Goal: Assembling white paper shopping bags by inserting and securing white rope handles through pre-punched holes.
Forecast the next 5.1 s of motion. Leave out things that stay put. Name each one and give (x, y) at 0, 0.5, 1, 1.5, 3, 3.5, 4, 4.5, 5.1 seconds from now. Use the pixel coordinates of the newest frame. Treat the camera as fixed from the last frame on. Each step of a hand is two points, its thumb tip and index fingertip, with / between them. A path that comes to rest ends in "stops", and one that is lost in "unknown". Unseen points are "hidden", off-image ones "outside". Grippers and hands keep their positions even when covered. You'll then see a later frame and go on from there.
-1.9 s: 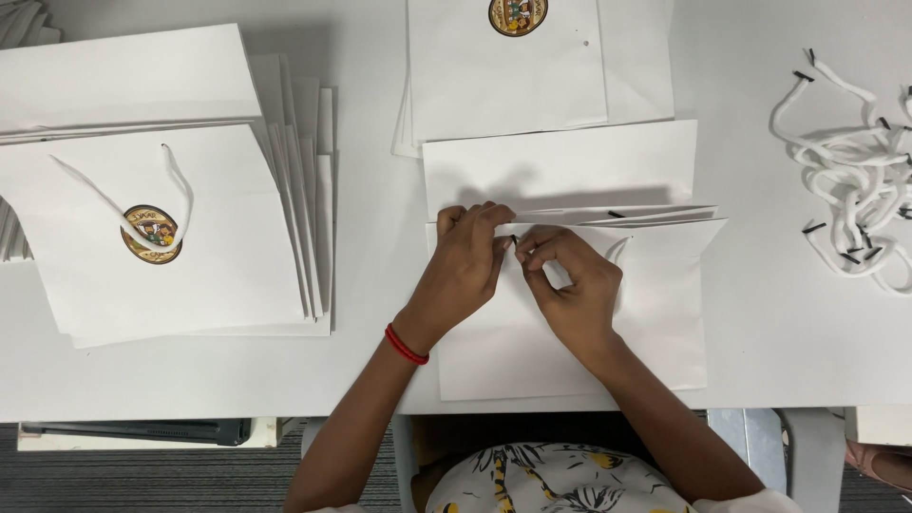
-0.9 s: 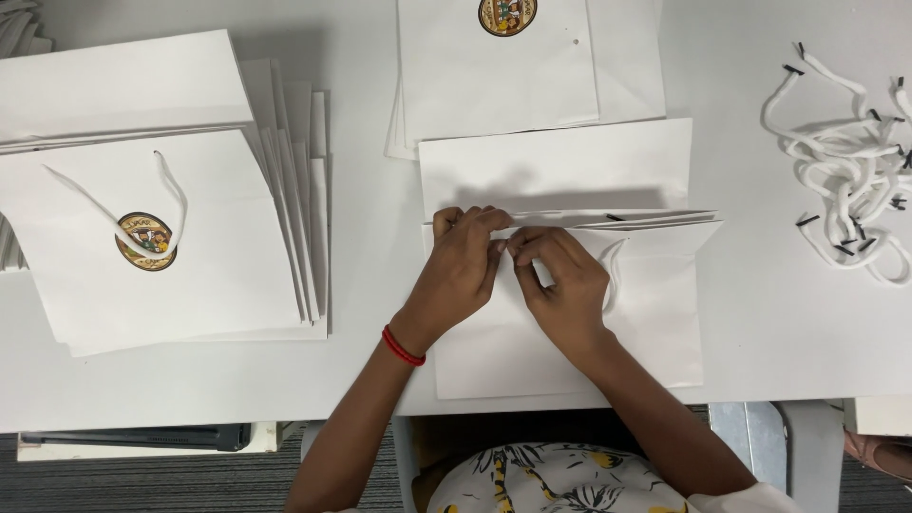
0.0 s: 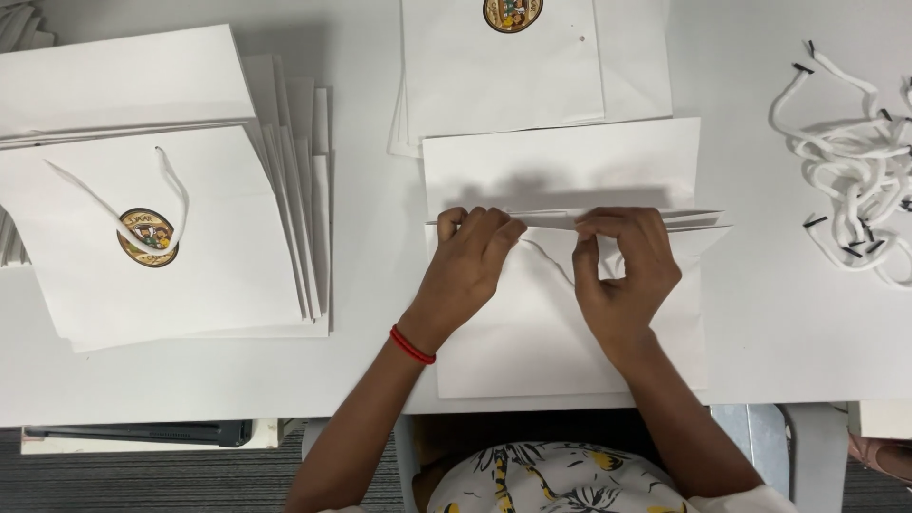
white paper bag with round logo: (567, 262) (569, 260) (566, 262) (568, 263) (578, 265) (572, 264) (571, 247) (566, 244) (666, 178)
white rope handle: (566, 279) (584, 298) (587, 311) (583, 305) (525, 390) (552, 400) (573, 330) (564, 340) (564, 246)
left hand: (505, 240)/(518, 225) (512, 242)/(512, 237) (513, 246)/(508, 240) (511, 246)/(507, 240) (510, 238)/(505, 231) (505, 232)/(502, 223) (514, 255)/(495, 259) (463, 232)/(450, 217) (456, 247)/(453, 242)
right hand: (586, 231)/(580, 226) (524, 233)/(521, 228) (522, 224)/(525, 227) (529, 233)/(527, 233) (466, 418)/(476, 406) (487, 446)/(498, 420) (698, 277)/(693, 275) (637, 291)/(658, 238) (727, 245)/(758, 210)

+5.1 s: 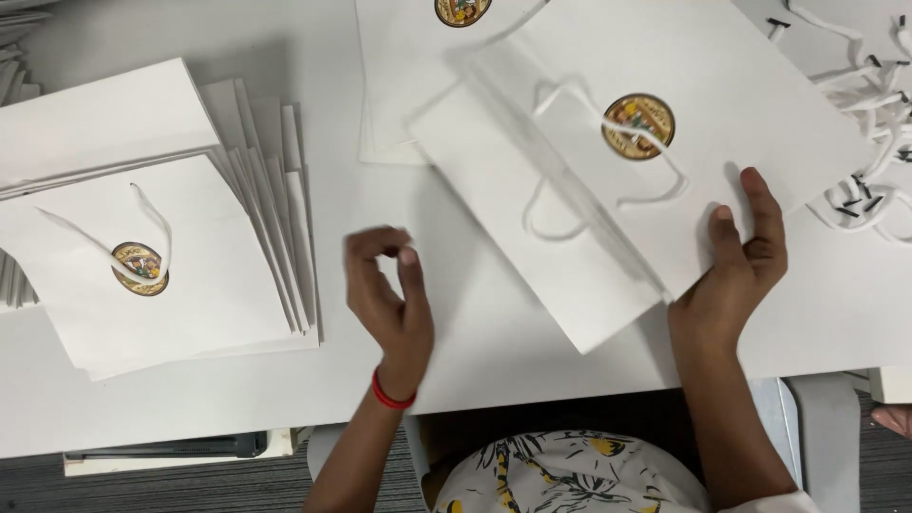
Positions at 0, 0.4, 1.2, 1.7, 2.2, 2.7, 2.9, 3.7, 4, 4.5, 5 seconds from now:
white paper bag with round logo: (634, 150) (593, 140) (546, 227) (561, 212) (286, 241) (98, 195) (99, 186) (66, 176) stops
white rope handle: (534, 231) (489, 88) (518, 122) (534, 96) (284, 148) (37, 111) (30, 87) (6, 77) stops
white paper bag with round logo: (435, 36) (435, 36) (435, 36) (435, 36) (435, 36) (435, 36) (435, 36) (435, 36) (435, 36) (407, 13) (416, 5)
left hand: (415, 244)/(413, 238) (533, 275)/(515, 230) (418, 222)/(426, 215) (389, 256)/(404, 240) (199, 382)/(160, 395) (135, 303)/(80, 337) (122, 283)/(68, 319) (507, 269)/(495, 229) (532, 233)/(503, 182) (418, 114)/(350, 83) (391, 112)/(336, 91)
right hand: (700, 215)/(731, 175) (558, 315)/(587, 240) (662, 184)/(685, 163) (675, 188)/(675, 181) (561, 302)/(582, 225) (625, 258)/(681, 187) (652, 247)/(712, 191) (759, 175)/(739, 166) (588, 133)/(584, 111) (518, 97)/(527, 52) (525, 101)/(534, 46)

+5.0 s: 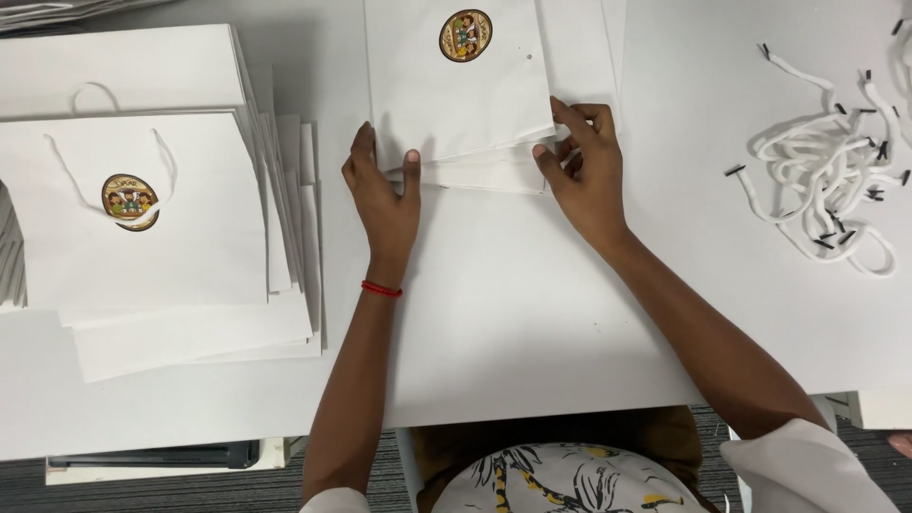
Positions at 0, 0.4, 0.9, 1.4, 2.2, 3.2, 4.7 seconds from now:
white paper bag with round logo: (460, 60) (469, 66) (547, 71) (538, 175) (531, 229) (532, 256) (529, 260)
white rope handle: (770, 219) (770, 219) (770, 219) (770, 219) (770, 219) (770, 219) (781, 189)
left hand: (417, 150)/(367, 129) (395, 151)/(333, 127) (482, 181)/(428, 131) (433, 158)/(365, 108) (469, 269)/(458, 289) (457, 285)/(454, 291) (466, 254)/(449, 226)
right hand: (540, 148)/(549, 103) (569, 118)/(578, 94) (599, 122)/(601, 117) (666, 197)/(678, 188) (622, 223)/(661, 192) (639, 246)/(652, 236) (734, 175)/(725, 164)

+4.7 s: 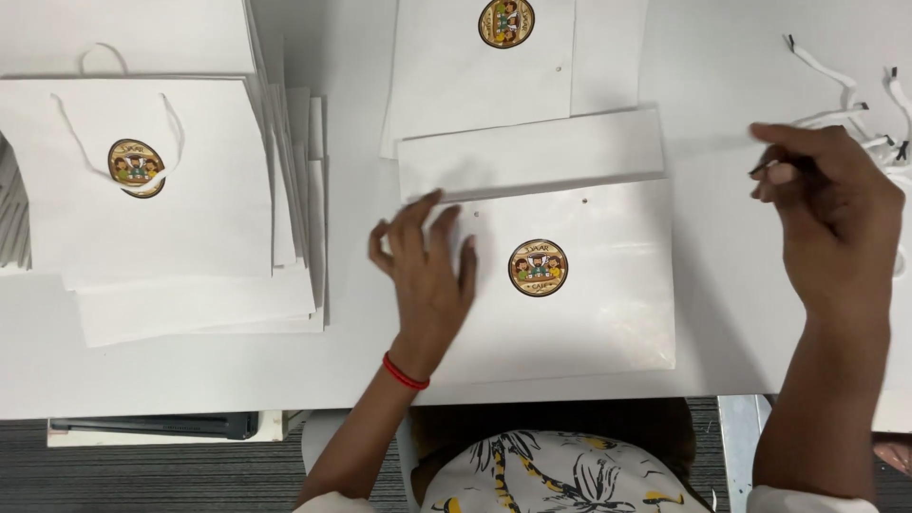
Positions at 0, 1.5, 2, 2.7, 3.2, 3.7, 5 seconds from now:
white rope handle: (812, 178) (687, 192) (691, 193) (693, 186) (657, 239) (661, 249) (665, 245)
left hand: (473, 237)/(457, 206) (568, 207)/(562, 197) (568, 211)/(567, 204) (570, 217)/(573, 212) (594, 223)/(573, 221) (599, 226)/(572, 226) (603, 234)/(576, 240)
right hand: (762, 161)/(753, 150) (585, 217)/(590, 221) (581, 219)/(585, 218) (588, 213)/(594, 209) (609, 199)/(591, 190) (586, 206)/(577, 209) (604, 210)/(601, 208)

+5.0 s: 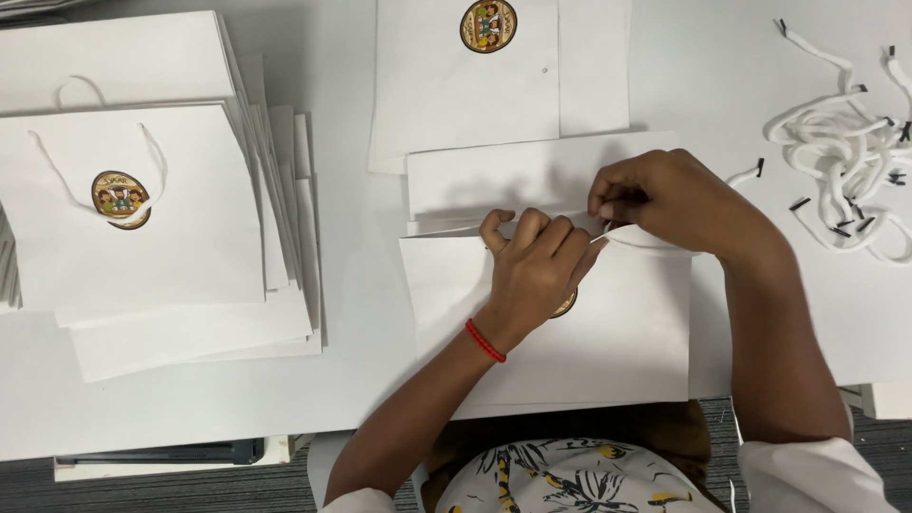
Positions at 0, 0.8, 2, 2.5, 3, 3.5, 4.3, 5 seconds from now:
white paper bag with round logo: (549, 268) (536, 259) (535, 260) (527, 266) (572, 254) stops
white rope handle: (667, 249) (677, 240) (758, 275) (624, 288) (652, 243) (612, 223) (614, 229) (613, 232)
left hand: (603, 242)/(577, 250) (575, 221)/(562, 230) (561, 214)/(545, 205) (554, 221)/(543, 216) (518, 232)/(505, 232) (495, 224)/(497, 228) (492, 227)/(500, 229) (499, 230)/(506, 231)
right hand: (603, 218)/(600, 216) (580, 266)/(593, 259) outside/(906, 375) (577, 240)/(578, 235) (629, 203)/(635, 200) (516, 235)/(529, 228) (523, 243)/(529, 242) (512, 240)/(511, 221)

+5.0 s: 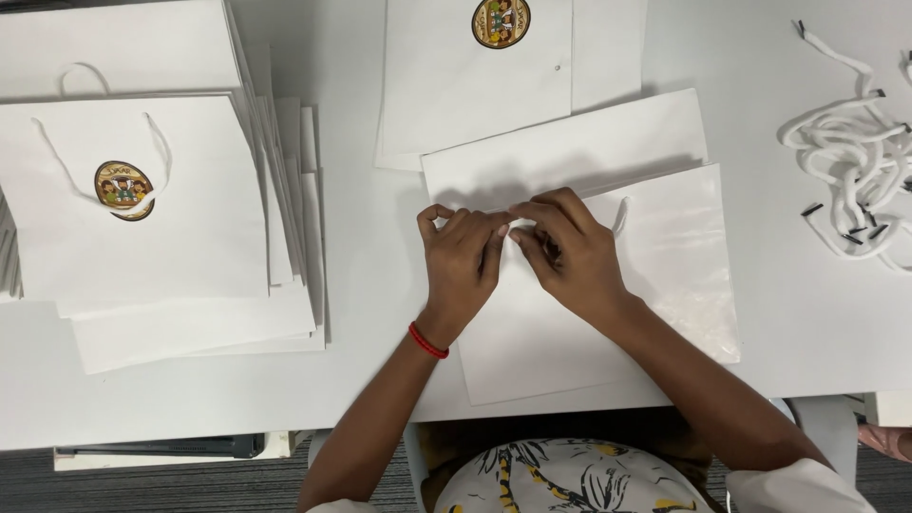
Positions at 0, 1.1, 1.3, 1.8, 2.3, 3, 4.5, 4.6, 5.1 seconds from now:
white paper bag with round logo: (580, 245) (576, 250) (573, 257) (574, 258) (576, 260) (574, 263) (597, 146) (593, 139) (554, 145)
white rope handle: (620, 225) (622, 226) (549, 269) (546, 262) (568, 280) (551, 376) (557, 150) (551, 135) (511, 138)
left hand: (503, 221)/(511, 222) (511, 237)/(516, 241) (509, 237)/(516, 248) (516, 234)/(511, 248) (498, 229)/(505, 229) (498, 226)/(502, 225) (610, 330)/(607, 290) (617, 343)/(613, 274) (584, 309)/(575, 229)
right hand: (516, 232)/(516, 212) (539, 236)/(514, 225) (530, 234)/(517, 225) (530, 234)/(520, 229) (552, 221)/(548, 217) (536, 404)/(499, 361) (702, 244)/(732, 231) (654, 269)/(683, 258) (575, 329)/(572, 296)

